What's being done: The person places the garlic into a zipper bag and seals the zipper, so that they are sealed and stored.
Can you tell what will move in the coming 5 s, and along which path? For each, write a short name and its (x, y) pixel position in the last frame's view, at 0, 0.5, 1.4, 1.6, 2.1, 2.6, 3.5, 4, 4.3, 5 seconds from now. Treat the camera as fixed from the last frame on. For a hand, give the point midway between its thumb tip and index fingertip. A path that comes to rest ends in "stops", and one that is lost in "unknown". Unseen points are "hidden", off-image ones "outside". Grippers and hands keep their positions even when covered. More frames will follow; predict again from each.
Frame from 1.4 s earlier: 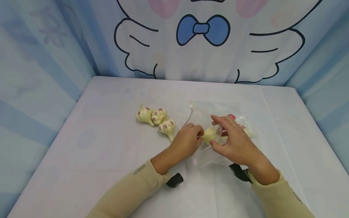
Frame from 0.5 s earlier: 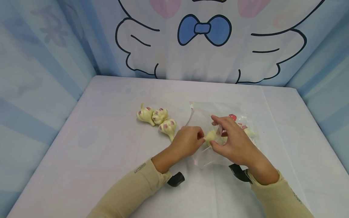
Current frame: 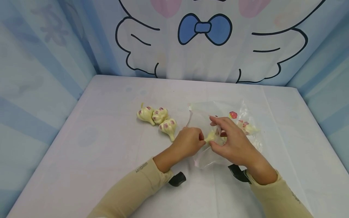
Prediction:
left hand: (204, 141) (207, 141) (211, 140) (209, 139) (201, 139) (182, 134) (172, 127) (174, 127) (173, 128) (173, 131)

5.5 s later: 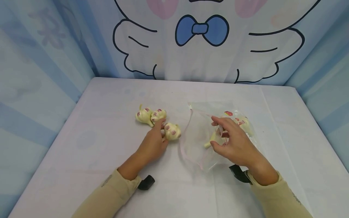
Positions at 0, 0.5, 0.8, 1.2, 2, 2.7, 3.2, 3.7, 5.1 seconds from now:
garlic bulb: (172, 131) (170, 127) (175, 130) (187, 138) (199, 147) (205, 147) (210, 143) (215, 138) (218, 138)
left hand: (168, 129) (165, 129) (169, 131) (179, 138) (192, 141) (198, 145) (203, 142) (204, 140) (213, 141)

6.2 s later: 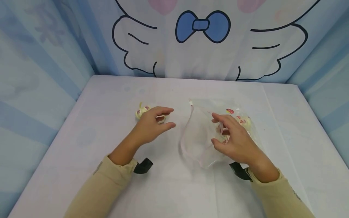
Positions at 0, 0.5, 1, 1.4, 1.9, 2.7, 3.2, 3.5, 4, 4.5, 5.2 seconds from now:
garlic bulb: (160, 117) (160, 117) (162, 115) (169, 123) (173, 128) (173, 130) (170, 126) (170, 127) (175, 130) (183, 131) (196, 135)
left hand: (176, 117) (164, 114) (165, 115) (167, 118) (174, 125) (174, 129) (172, 126) (171, 127) (173, 133) (176, 131) (189, 135)

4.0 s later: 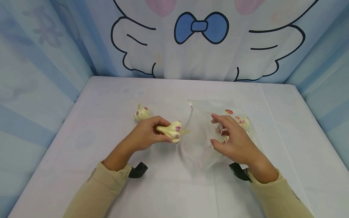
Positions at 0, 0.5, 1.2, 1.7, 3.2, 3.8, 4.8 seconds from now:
garlic bulb: (174, 131) (182, 132) (195, 135) (202, 134) (210, 130) (213, 129) (213, 134)
left hand: (172, 133) (175, 132) (188, 136) (195, 133) (201, 131) (204, 135) (195, 134)

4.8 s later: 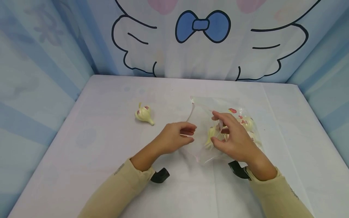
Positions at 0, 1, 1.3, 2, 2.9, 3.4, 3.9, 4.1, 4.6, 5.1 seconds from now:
garlic bulb: (143, 114) (143, 114) (144, 114) (147, 114) (153, 119) (168, 126) (179, 133) (187, 136) (192, 134) (201, 133)
left hand: (195, 134) (147, 114) (148, 112) (149, 114) (150, 118) (162, 126) (172, 133) (179, 136) (185, 131) (194, 133)

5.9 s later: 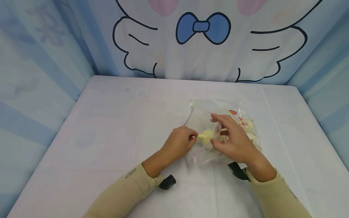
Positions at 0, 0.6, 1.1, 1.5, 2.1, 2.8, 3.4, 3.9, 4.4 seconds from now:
garlic bulb: (208, 137) (215, 136) (217, 136) stops
left hand: (198, 137) (203, 138) (205, 141) (202, 138) (190, 121) (191, 107) (188, 108) (188, 111) (186, 112)

